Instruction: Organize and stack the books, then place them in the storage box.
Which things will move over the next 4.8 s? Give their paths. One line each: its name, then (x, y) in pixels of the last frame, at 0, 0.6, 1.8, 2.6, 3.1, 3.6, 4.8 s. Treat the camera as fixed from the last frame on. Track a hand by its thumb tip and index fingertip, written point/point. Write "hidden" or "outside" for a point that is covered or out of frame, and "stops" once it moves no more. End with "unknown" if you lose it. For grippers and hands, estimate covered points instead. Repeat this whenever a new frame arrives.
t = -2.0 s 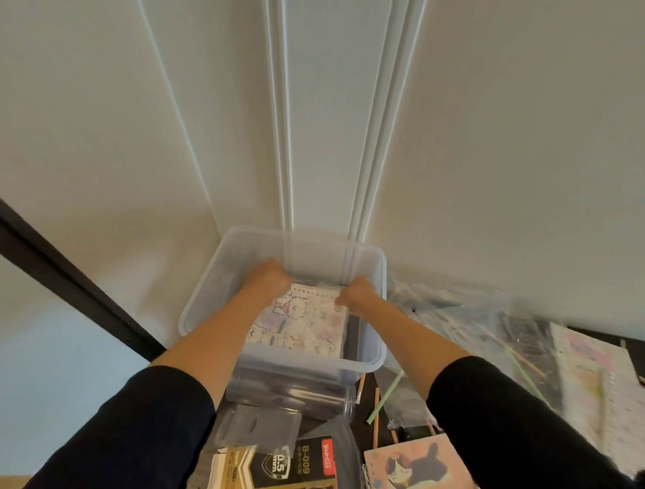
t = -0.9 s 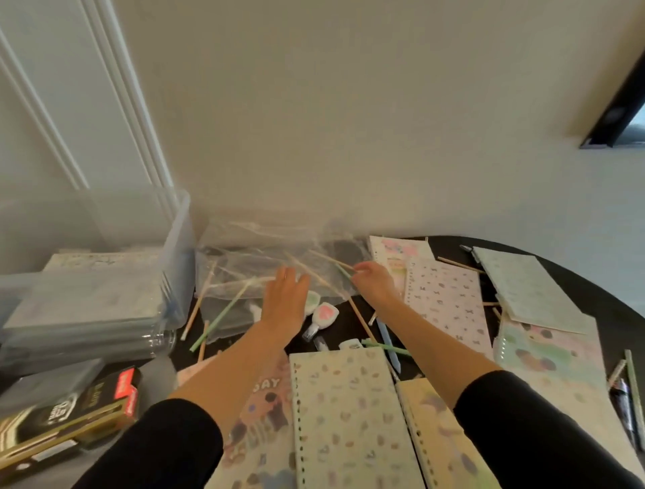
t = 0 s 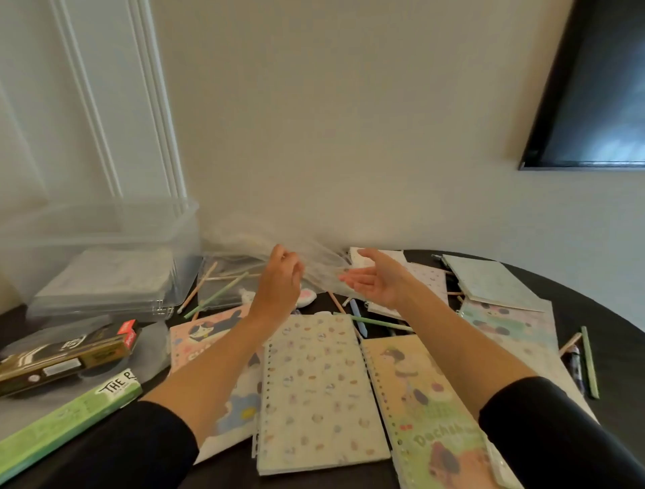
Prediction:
clear plastic zip bag: (287, 260) (299, 295) (273, 271) (271, 277) (256, 277) (268, 280) (279, 274)
cream patterned spiral notebook: (317, 388) (317, 388) (321, 364) (344, 317) (359, 287) (374, 302) (355, 293)
left hand: (294, 265)/(298, 270) (297, 300)/(295, 280) (233, 290)/(250, 273) (310, 292)/(305, 289) (296, 250)/(309, 260) (287, 323)/(288, 294) (310, 268)/(313, 282)
right hand: (353, 255)/(346, 273) (333, 291)/(327, 291) (339, 296)/(340, 301) unknown

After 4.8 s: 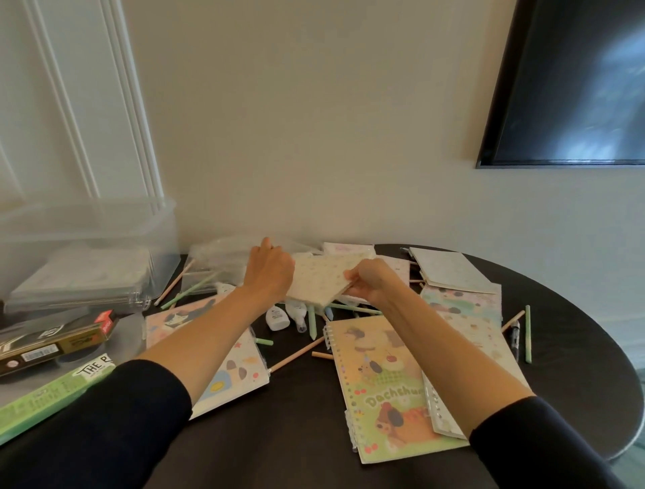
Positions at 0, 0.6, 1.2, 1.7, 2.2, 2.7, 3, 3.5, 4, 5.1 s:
clear plastic zip bag: (247, 260) (271, 265) (305, 267) (275, 306) (285, 312) (285, 300) stops
cream patterned spiral notebook: (317, 277) (315, 278) (298, 252) (263, 289) (272, 291) stops
pink patterned spiral notebook: (395, 270) (395, 270) (395, 270) (395, 270) (395, 270) (384, 263) (379, 258) (362, 229) (324, 261) (358, 314)
left hand: (278, 256)/(281, 269) (284, 272)/(287, 283) (327, 256)/(334, 255) (288, 302)/(296, 310) (309, 261)/(307, 270) (342, 276)/(339, 279) (339, 271)/(335, 269) (315, 236)/(315, 236) (260, 258)/(271, 262) (271, 297)/(265, 303)
right hand: (346, 279)/(342, 270) (346, 288)/(342, 278) (324, 287)/(319, 280) (296, 310)/(284, 308) (366, 279)/(357, 280) (394, 288)/(408, 274) (401, 285)/(407, 276) (370, 259)/(374, 247) (383, 268)/(378, 265) (408, 301)/(404, 291)

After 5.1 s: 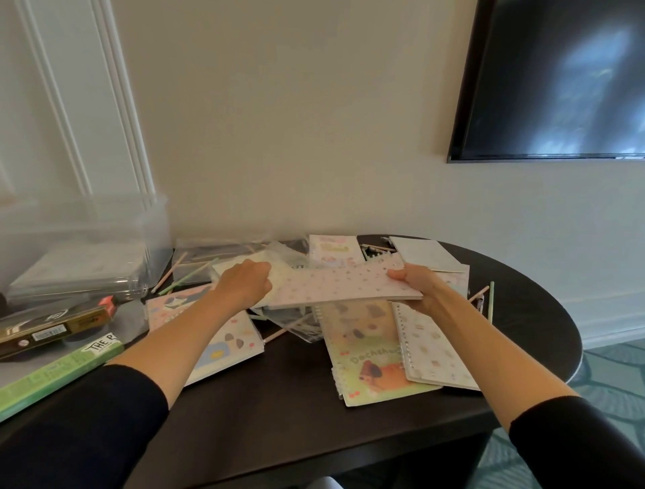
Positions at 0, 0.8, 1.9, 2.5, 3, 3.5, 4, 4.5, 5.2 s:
clear plastic zip bag: (277, 280) (270, 280) (260, 275) (262, 281) (279, 280) (279, 280) (279, 280) (279, 280) (276, 273)
pink patterned spiral notebook: (341, 283) (292, 290) (239, 255) (273, 269) stops
beige food-pattern spiral notebook: (435, 343) (435, 343) (435, 343) (435, 343) (446, 339) (436, 300) (339, 274) (353, 246) (359, 294)
left hand: (263, 276)/(258, 281) (279, 298)/(282, 280) (299, 261)/(304, 269) (309, 262)/(308, 260) (411, 305)/(406, 306) (398, 275)/(395, 274) (316, 230)/(320, 241) (275, 220)/(277, 225) (273, 268)/(271, 278)
right hand: (384, 275)/(382, 268) (324, 303)/(315, 298) (290, 284)/(286, 286) (352, 287)/(345, 283) (464, 314)/(473, 303) (453, 288)/(455, 283) (384, 245)/(383, 244) (399, 253)/(393, 237) (407, 285)/(393, 276)

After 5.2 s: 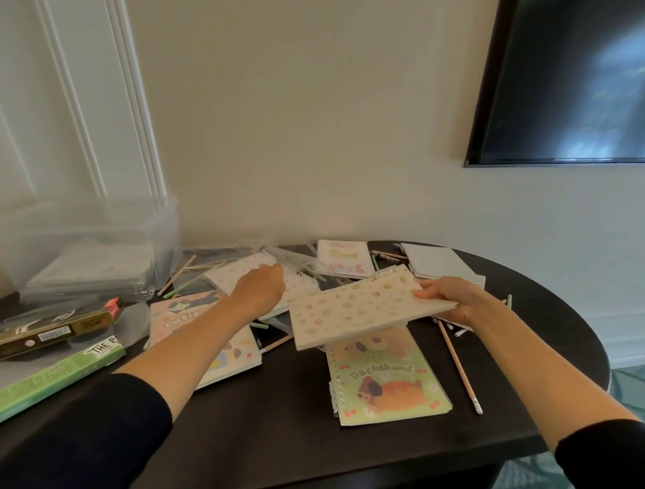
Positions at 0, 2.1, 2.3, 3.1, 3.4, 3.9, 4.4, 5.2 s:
clear plastic zip bag: (274, 282) (257, 281) (260, 282) (267, 292) stops
beige food-pattern spiral notebook: (363, 305) (246, 272) (248, 274) stops
pale green-white patterned spiral notebook: (438, 261) (438, 261) (438, 261) (438, 261) (438, 261) (435, 261) (430, 256) (343, 274)
left hand: (275, 275)/(272, 286) (307, 252)/(307, 273) (307, 259)/(307, 279) (306, 259)/(305, 286) (324, 252)/(325, 265) (412, 256)/(406, 257) (413, 253)/(408, 249) (291, 240)/(301, 237)
right hand: (415, 298)/(401, 287) (297, 279)/(284, 272) (293, 286)/(289, 280) (322, 308)/(316, 294) (371, 273)/(366, 271) (457, 275)/(460, 267) (453, 269)/(459, 270) (381, 258)/(377, 260)

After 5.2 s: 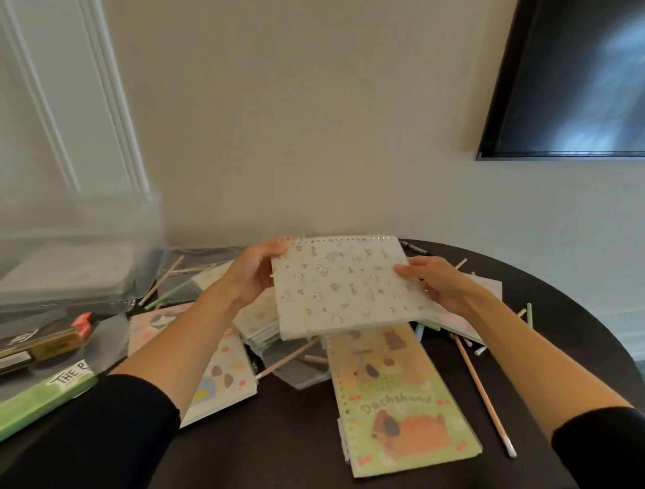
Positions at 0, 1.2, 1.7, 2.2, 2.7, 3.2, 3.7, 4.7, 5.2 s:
clear plastic zip bag: (257, 323) (264, 295) (256, 296) (254, 299) (257, 304) (262, 297) (259, 299) (266, 304) (264, 305)
pale green-white patterned spiral notebook: (348, 284) (394, 342) (350, 312) (347, 312) (287, 317) (283, 303) (246, 283) (259, 291) (259, 291)
left hand: (289, 247)/(301, 244) (270, 305)/(264, 310) (259, 303)/(250, 314) (258, 313)/(253, 325) (277, 318)/(266, 319) (306, 278)/(307, 291) (308, 269)/(309, 289) (295, 313)/(294, 327) (250, 367)/(285, 331)
right hand: (392, 269)/(387, 270) (441, 318)/(443, 300) (423, 310)/(418, 307) (408, 324)/(398, 319) (328, 328)/(321, 328) (326, 325)/(321, 307) (294, 301)/(284, 296) (334, 316)/(321, 311) (361, 313)/(330, 310)

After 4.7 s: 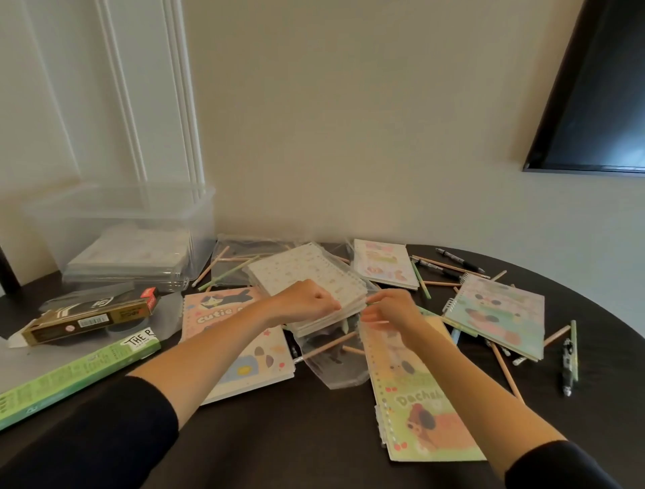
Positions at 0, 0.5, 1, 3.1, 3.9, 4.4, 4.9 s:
clear plastic zip bag: (312, 292) (312, 293) (312, 293) (318, 272) (322, 275) (341, 229) (279, 161)
pale green-white patterned spiral notebook: (302, 279) (302, 279) (302, 279) (318, 267) (319, 271) (342, 224) (280, 159)
left hand: (339, 304)/(337, 317) (295, 349)/(328, 320) (312, 325)/(305, 338) (279, 280)/(283, 286) (293, 284)/(306, 302) (302, 217)/(266, 198) (237, 152)/(215, 152)
right hand: (374, 311)/(362, 305) (401, 310)/(370, 305) (408, 286)/(381, 298) (379, 282)/(377, 275) (352, 274)/(368, 275) (378, 234)/(389, 232) (317, 159)/(322, 161)

